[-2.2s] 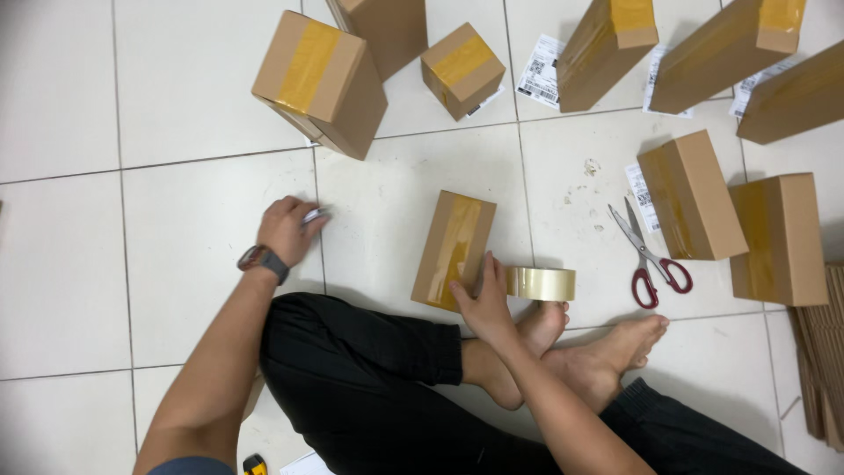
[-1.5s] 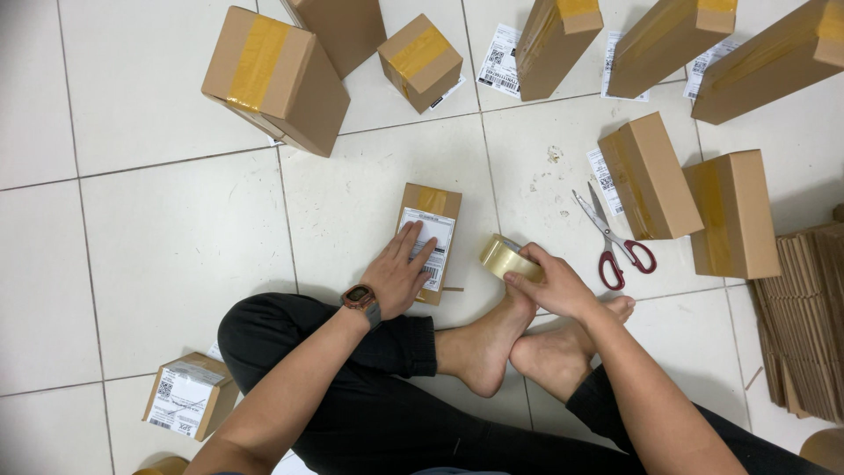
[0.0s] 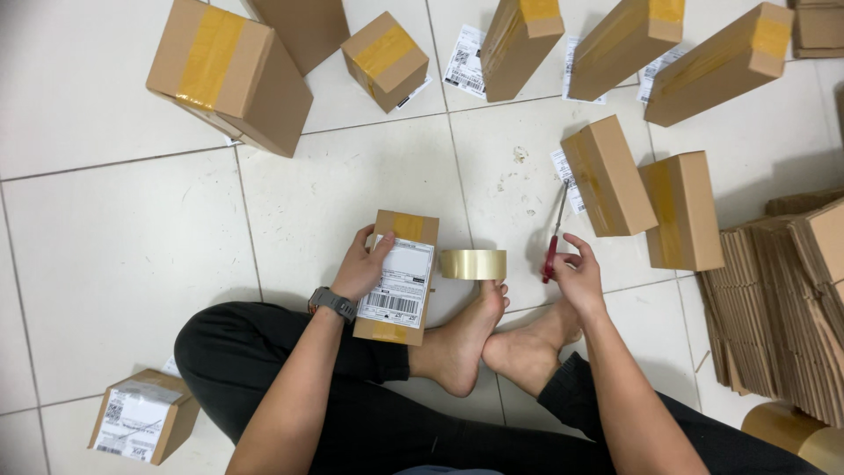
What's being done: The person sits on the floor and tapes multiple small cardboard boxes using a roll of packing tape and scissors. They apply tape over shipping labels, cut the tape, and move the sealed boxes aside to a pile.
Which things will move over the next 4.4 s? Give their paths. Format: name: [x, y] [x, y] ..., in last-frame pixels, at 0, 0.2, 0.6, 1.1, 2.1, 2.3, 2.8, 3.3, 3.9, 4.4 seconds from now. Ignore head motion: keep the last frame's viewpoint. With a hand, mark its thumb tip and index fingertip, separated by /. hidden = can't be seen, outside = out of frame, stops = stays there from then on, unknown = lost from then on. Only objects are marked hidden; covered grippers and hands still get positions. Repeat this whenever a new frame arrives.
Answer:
red-handled scissors: [555, 237] [457, 349] [503, 267] [537, 223] [533, 234] [508, 277] [509, 272] [524, 252] stops
small taped cardboard box: [398, 277] [395, 278] [399, 229] [390, 210] [409, 243] [394, 238] [378, 225] hidden hidden hidden
small taped cardboard box: [520, 46] [520, 46] [520, 46] [520, 46] [520, 46] [520, 46] [520, 46] [520, 46] [467, 186] [397, 250]
white shipping label: [397, 281] [394, 283] [400, 237] [388, 215] [408, 246] [393, 242] [380, 231] hidden hidden hidden
white shipping label: [466, 61] [466, 61] [466, 61] [466, 61] [466, 61] [466, 61] [466, 61] [466, 61] [386, 208] [393, 258]
left hand: [392, 236]/[378, 227] [387, 238]/[375, 232] [398, 201]/[368, 176] [448, 243]/[437, 217] [416, 256]/[384, 237] [399, 254]/[370, 239] [393, 252]/[355, 227] outside [403, 234]/[402, 198] [407, 284]/[401, 243]
right hand: [551, 258]/[561, 235] [470, 353]/[460, 338] [499, 289]/[502, 281] [467, 268]/[479, 259] [529, 265]/[542, 243] [502, 321]/[510, 295] [511, 296]/[515, 277] [486, 56]/outside [517, 195]/[523, 153] [466, 256]/[466, 229]

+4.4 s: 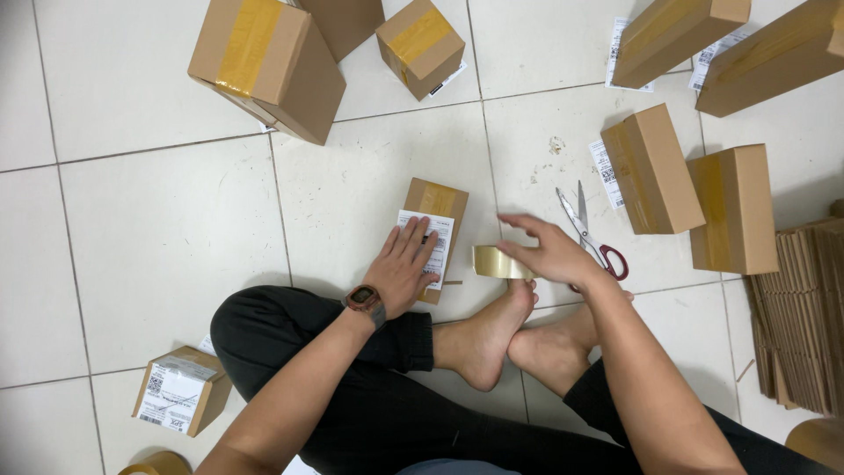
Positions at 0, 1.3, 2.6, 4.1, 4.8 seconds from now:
clear packing tape roll: [501, 263] [485, 239] [500, 269] stops
red-handled scissors: [587, 240] [587, 240] [544, 258] [591, 220] [470, 356]
small taped cardboard box: [430, 237] [429, 241] [424, 211] [440, 233] [426, 233]
white shipping label: [425, 245] [428, 248] [425, 220] [440, 238] [425, 238]
left hand: [438, 273]/[434, 230] [400, 220]/[389, 216] [428, 188]/[385, 154] [452, 246]/[407, 237] [427, 247]/[411, 241]
right hand: [502, 245]/[502, 217] [476, 233]/[488, 236] [550, 281]/[547, 266] [557, 241]/[546, 228] [468, 375]/[467, 360]

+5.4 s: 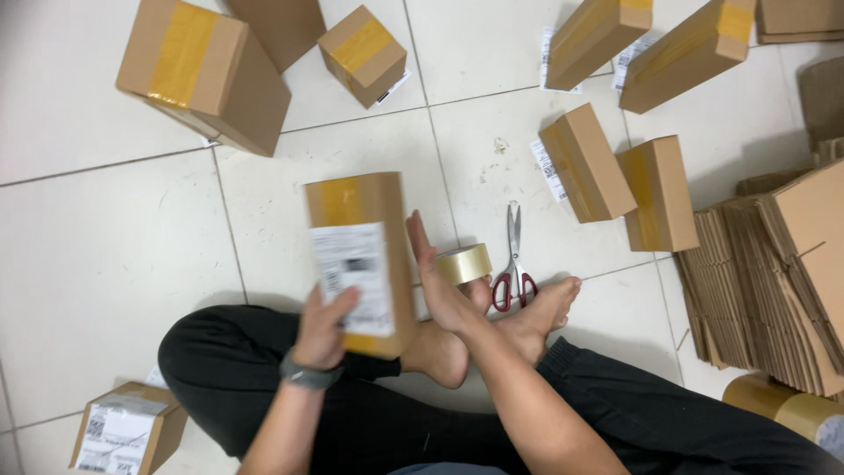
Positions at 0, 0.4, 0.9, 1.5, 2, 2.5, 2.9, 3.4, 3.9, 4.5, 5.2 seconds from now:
clear packing tape roll: [464, 264] [464, 264] [464, 264] [464, 264] [461, 264] [439, 241] [430, 234] [463, 249] [463, 249] [462, 251] [424, 238]
red-handled scissors: [514, 264] [514, 264] [514, 264] [514, 264] [514, 264] [514, 264] [514, 264] [506, 253] [432, 305] [506, 218] [506, 218]
small taped cardboard box: [585, 164] [586, 160] [392, 194] [381, 238] [385, 238] [377, 232] [377, 232] [399, 264] [386, 263] [379, 195] [379, 201]
white shipping label: [547, 170] [547, 170] [351, 210] [354, 209] [384, 245] [373, 239] [373, 239] [399, 272] [386, 270] [369, 203] [378, 209]
left hand: [353, 286]/[350, 252] [88, 304]/[131, 253] [333, 215]/[326, 199] [366, 231]/[352, 207] [393, 280]/[394, 247] [416, 233]/[409, 236] [348, 218]/[336, 223] [400, 231]/[376, 221] [384, 226]/[372, 224] [408, 222]/[405, 164] [341, 221]/[328, 217]
right hand: [430, 256]/[424, 225] [599, 206]/[626, 166] [435, 230]/[424, 191] [382, 302]/[399, 267] [459, 274]/[466, 250] [431, 256]/[446, 241] [426, 226]/[440, 227] [506, 288]/[526, 260] [431, 336]/[434, 321] [463, 261]/[472, 247] [416, 234]/[433, 236]

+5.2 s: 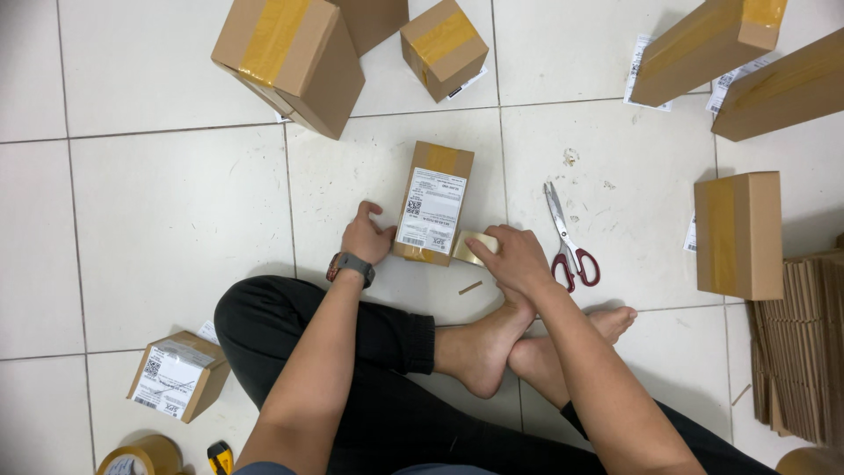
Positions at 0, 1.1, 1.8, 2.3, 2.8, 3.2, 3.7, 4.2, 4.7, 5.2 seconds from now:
clear packing tape roll: [476, 249] [509, 269] [509, 269] [509, 269] [509, 269] [509, 269] [510, 271] [513, 266] [492, 257] [499, 236]
red-handled scissors: [566, 241] [502, 316] [579, 255] stops
large taped cardboard box: [287, 62] [287, 62] [287, 62] [366, 192] [421, 215] stops
white shipping label: [281, 116] [281, 116] [281, 116] [281, 116] [282, 75] [288, 131] [410, 210] [422, 231] [416, 224] [416, 224]
left hand: [393, 218]/[381, 212] [429, 236]/[401, 215] [242, 108]/[105, 63] [368, 256]/[318, 166] [308, 93]/[275, 52] [311, 162]/[299, 138] [395, 239]/[401, 215] [401, 266]/[419, 241] [458, 244]/[451, 226] [383, 162]/[378, 172]
right hand: [468, 243]/[485, 247] [515, 321]/[503, 312] [404, 270]/[395, 238] [466, 242]/[411, 246] [428, 263]/[450, 235] [509, 266]/[519, 241] [505, 282]/[521, 267] [511, 273]/[519, 269] [486, 270]/[501, 259] [496, 233]/[508, 236]

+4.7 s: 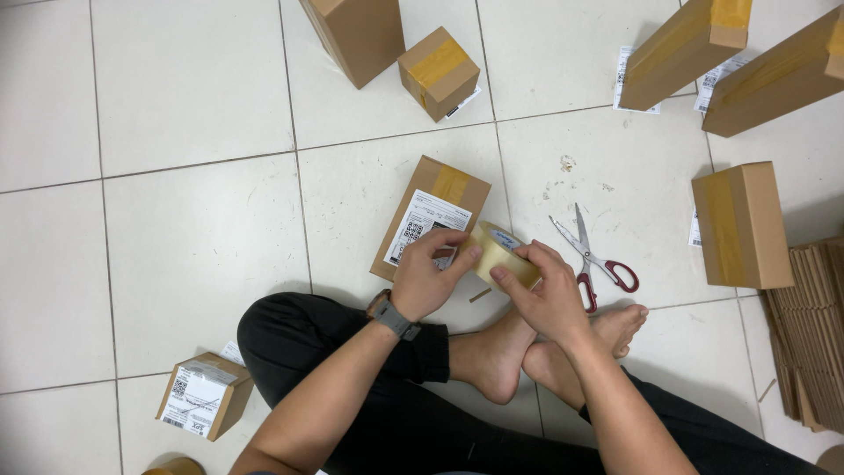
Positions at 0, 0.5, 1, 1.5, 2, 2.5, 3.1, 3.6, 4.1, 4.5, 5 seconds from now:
clear packing tape roll: [502, 257] [508, 240] [522, 272] [522, 272] [522, 272] [524, 270] [504, 277] [498, 271] [522, 265] stops
red-handled scissors: [588, 257] [588, 257] [589, 252] [596, 260] [499, 300] [594, 238] [594, 238] [594, 238] [597, 245] [547, 302] [570, 274]
large taped cardboard box: [431, 220] [431, 220] [443, 270] [445, 272] [440, 255] [433, 218] [437, 218] [436, 217] [425, 211] [451, 230] [432, 216]
white shipping label: [427, 230] [427, 230] [442, 280] [445, 281] [440, 264] [419, 224] [434, 228] [436, 227] [424, 221] [450, 241] [434, 228]
left hand: [470, 248]/[461, 233] [393, 179]/[388, 189] [430, 232]/[415, 219] [428, 237]/[417, 228] [422, 220]/[416, 216] [478, 223]/[483, 184] [383, 220]/[384, 229] [415, 233]/[393, 215] [401, 228]/[387, 210] [425, 246]/[411, 225] [405, 242]/[397, 225]
right hand: [498, 271]/[512, 260] [505, 238]/[517, 240] [574, 275]/[586, 246] [601, 275]/[616, 259] [499, 328]/[500, 309] [520, 272]/[534, 259] [495, 277]/[512, 268] [506, 258]/[508, 254] [586, 283]/[606, 254] [555, 328]/[537, 315] [559, 302]/[556, 284]

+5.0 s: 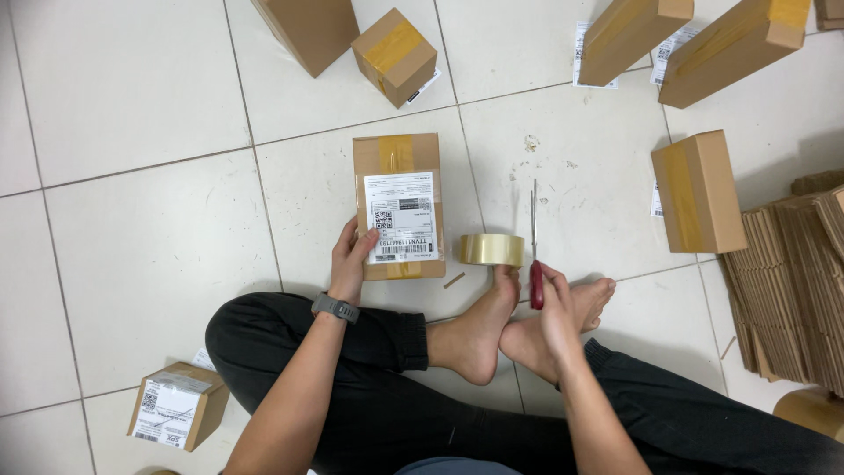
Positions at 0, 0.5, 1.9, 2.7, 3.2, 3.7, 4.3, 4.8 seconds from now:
clear packing tape roll: [492, 249] [492, 249] [492, 249] [469, 233] [466, 223] [495, 246] [495, 246] [484, 248]
red-handled scissors: [534, 253] [538, 225] [538, 225] [538, 225] [538, 225] [541, 235] [481, 284] [546, 208]
small taped cardboard box: [632, 38] [632, 38] [416, 222] [413, 220] [413, 220] [423, 261] [411, 234] [408, 201]
white shipping label: [580, 55] [580, 55] [412, 232] [411, 223] [411, 223] [421, 266] [413, 239] [397, 202]
left hand: [372, 234]/[364, 218] [102, 281]/[129, 247] [414, 271]/[414, 236] [441, 235]/[433, 220] [391, 197]/[376, 198] [422, 219]/[407, 215] [407, 196]/[388, 188] [450, 211]/[440, 169]
right hand: [528, 282]/[524, 264] [521, 97]/[596, 31] [472, 197]/[471, 170] [456, 256]/[474, 238] [461, 219]/[476, 222] [538, 279]/[554, 257] [476, 301]/[484, 286] [488, 252]/[498, 239]

